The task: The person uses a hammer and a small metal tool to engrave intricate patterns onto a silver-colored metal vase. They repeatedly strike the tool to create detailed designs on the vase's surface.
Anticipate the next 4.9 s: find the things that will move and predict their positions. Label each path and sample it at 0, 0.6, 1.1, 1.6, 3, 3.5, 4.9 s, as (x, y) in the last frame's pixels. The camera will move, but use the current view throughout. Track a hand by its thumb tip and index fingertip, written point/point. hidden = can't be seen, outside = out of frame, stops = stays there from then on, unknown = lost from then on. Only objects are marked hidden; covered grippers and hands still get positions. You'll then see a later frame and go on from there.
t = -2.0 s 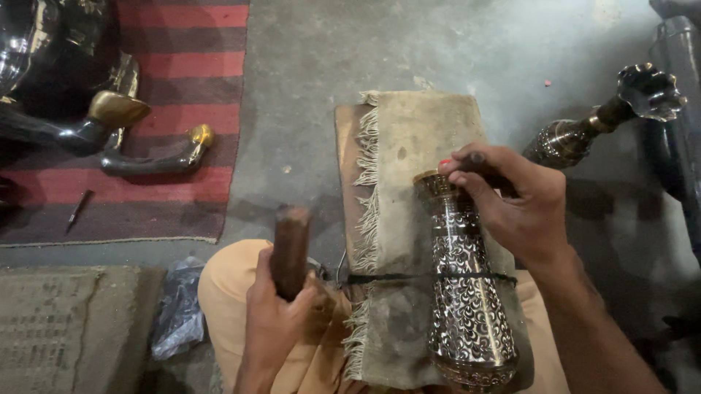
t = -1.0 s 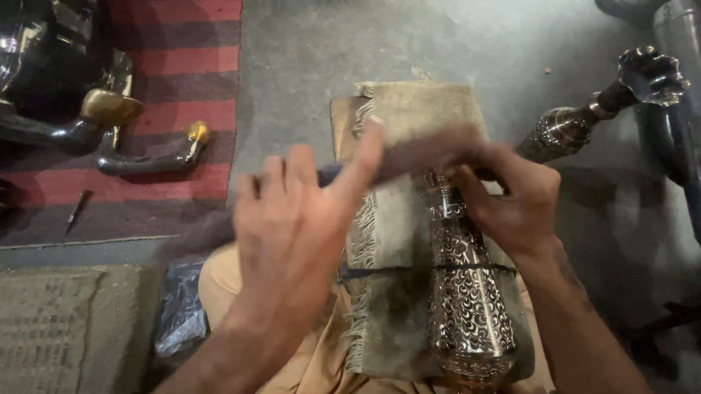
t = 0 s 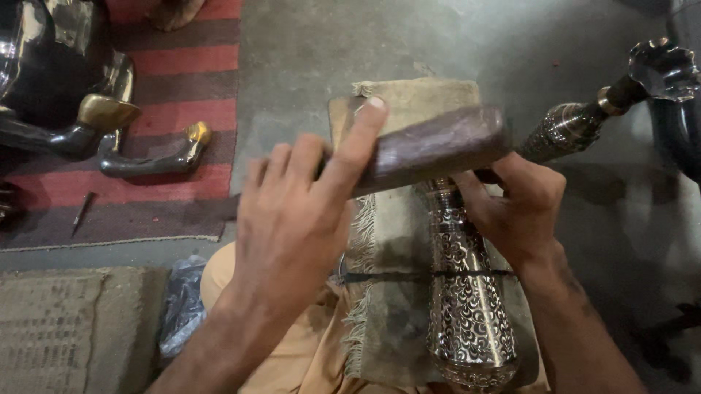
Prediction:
dark wooden mallet stick: (361, 170) (363, 158) (334, 167) (342, 182) (341, 150) (383, 142) (394, 130)
left hand: (344, 171)/(383, 117) (338, 182)/(372, 113) (331, 174)/(373, 111) (389, 222)/(362, 167) (327, 156)/(395, 87) (339, 156)/(388, 78) (337, 155)/(420, 79)
right hand: (453, 161)/(468, 151) (450, 163)/(459, 148) (449, 167)/(450, 144) (468, 156)/(475, 148) (460, 162)/(470, 141) (459, 160)/(469, 143) (463, 165)/(474, 156)

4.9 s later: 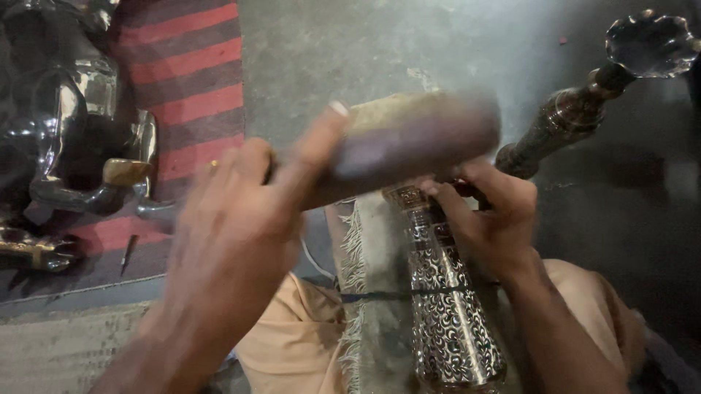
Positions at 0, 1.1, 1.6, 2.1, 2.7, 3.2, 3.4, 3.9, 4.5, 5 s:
dark wooden mallet stick: (334, 170) (299, 165) (349, 154) (339, 169) (333, 123) (394, 129) (346, 129) (385, 131) (336, 121) (365, 149)
left hand: (292, 197)/(341, 126) (289, 169)/(338, 110) (295, 187)/(328, 104) (293, 212)/(318, 126) (289, 136)/(367, 89) (320, 194)/(357, 87) (304, 158)/(366, 91) (312, 174)/(360, 87) (298, 154)/(359, 94) (306, 209)/(330, 121)
right hand: (432, 181)/(441, 172) (432, 179)/(436, 159) (437, 178)/(440, 163) (443, 175)/(447, 154) (435, 190)/(440, 170) (431, 186)/(445, 171) (434, 182)/(436, 170) (432, 183)/(434, 171) (429, 185)/(429, 165) (439, 182)/(441, 157)

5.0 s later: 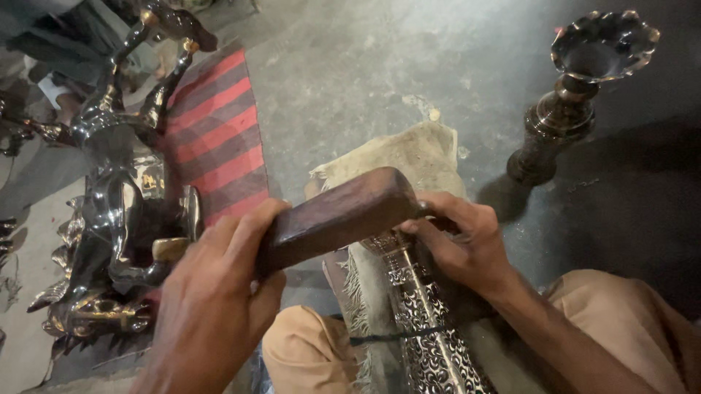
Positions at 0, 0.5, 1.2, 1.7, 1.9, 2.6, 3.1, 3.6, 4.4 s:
dark wooden mallet stick: (296, 232) (259, 215) (285, 206) (319, 201) (312, 201) (290, 221) (322, 336) (284, 368) (301, 318)
small metal engraving chisel: (423, 210) hidden hidden hidden hidden (437, 195) (495, 207) (489, 215) (373, 234)
engraved silver metal vase: (425, 331) (425, 331) (425, 331) (425, 331) (425, 331) (425, 331) (425, 331) (432, 330) (440, 334)
left hand: (278, 277)/(279, 205) (264, 213)/(319, 153) (280, 220)/(320, 157) (290, 232)/(316, 161) (289, 229)/(319, 158) (260, 260)/(279, 201) (332, 309)/(322, 278) (393, 215)/(401, 217) (333, 348)/(319, 304)
right hand: (410, 223)/(406, 201) (410, 228)/(411, 209) (408, 228)/(411, 210) (412, 224)/(407, 216) (411, 224)/(406, 217) (428, 205)/(426, 199) (486, 210)/(490, 186) (477, 221)/(478, 198) (373, 245)/(363, 225)

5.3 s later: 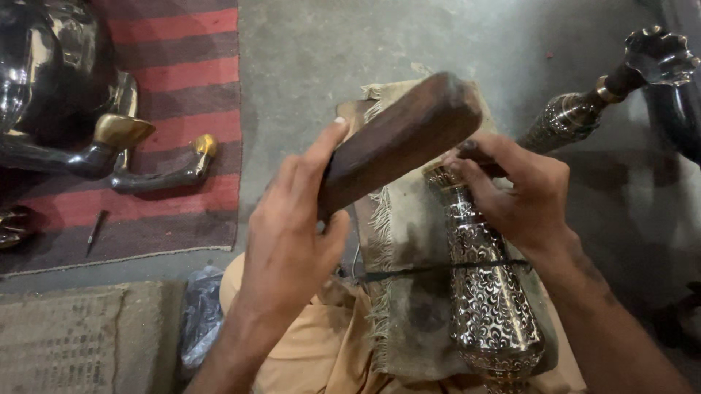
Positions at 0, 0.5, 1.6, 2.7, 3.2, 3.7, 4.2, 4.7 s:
dark wooden mallet stick: (356, 166) (356, 174) (368, 162) (382, 148) (422, 140) (417, 135) (419, 132) (401, 148)
small metal engraving chisel: (462, 150) hidden hidden hidden hidden hidden hidden (498, 147)
left hand: (336, 208)/(337, 122) (332, 188)/(353, 128) (332, 189)/(341, 127) (326, 162)/(373, 103) (340, 166)/(381, 102) (341, 163)/(385, 103) (345, 156)/(375, 99) (382, 206)/(369, 162)
right hand: (457, 159)/(464, 139) (459, 161)/(458, 139) (457, 164)/(458, 140) (468, 158)/(471, 150) (467, 158)/(480, 155) (466, 161)/(469, 145) (471, 161)/(470, 142) (480, 155)/(489, 146)

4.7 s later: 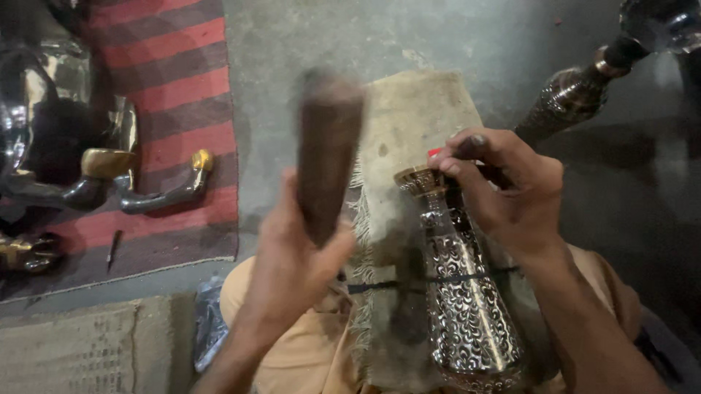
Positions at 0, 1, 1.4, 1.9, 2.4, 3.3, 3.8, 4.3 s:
dark wooden mallet stick: (326, 175) (342, 155) (289, 157) (335, 147) (337, 150) (355, 137) (298, 136) (374, 121)
left hand: (347, 222)/(328, 176) (299, 188)/(329, 105) (290, 153)/(336, 97) (300, 163)/(326, 92) (298, 154)/(340, 98) (309, 174)/(354, 73) (295, 139)/(367, 75) (329, 181)/(357, 64)
right hand: (447, 159)/(455, 149) (450, 159)/(457, 136) (442, 160)/(444, 144) (445, 157)/(448, 138) (448, 159)/(446, 138) (452, 161)/(462, 148) (458, 156)/(463, 136) (444, 162)/(452, 152)

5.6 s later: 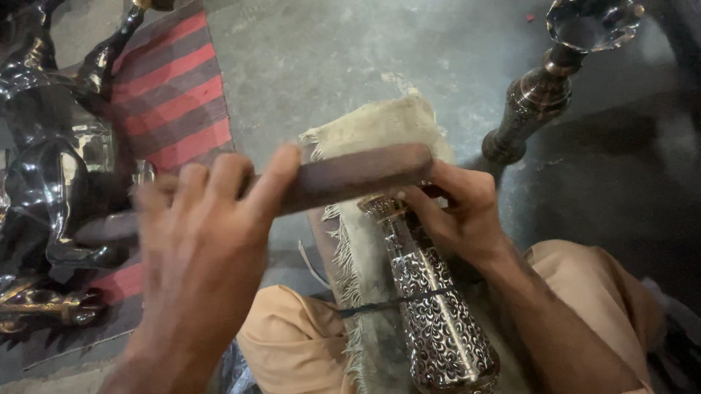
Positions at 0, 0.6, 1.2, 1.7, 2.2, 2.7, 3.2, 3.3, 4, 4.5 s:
dark wooden mallet stick: (268, 192) (298, 185) (294, 162) (336, 164) (317, 160) (329, 157) (273, 161) (271, 168) (315, 307) (315, 307)
left hand: (255, 204)/(286, 142) (269, 238)/(270, 158) (283, 169)/(330, 113) (282, 212)/(316, 118) (284, 190)/(320, 115) (275, 178)/(314, 127) (268, 172)/(309, 117) (249, 205)/(275, 139) (319, 243)/(311, 215) (412, 180)/(409, 187)
right hand: (403, 185)/(396, 172) (412, 183)/(413, 169) (411, 192)/(414, 170) (410, 183)/(412, 173) (409, 187)/(409, 176) (409, 189)/(407, 177) (415, 192)/(413, 177) (422, 174)/(417, 167) (505, 305)/(502, 294) (520, 317)/(518, 306)

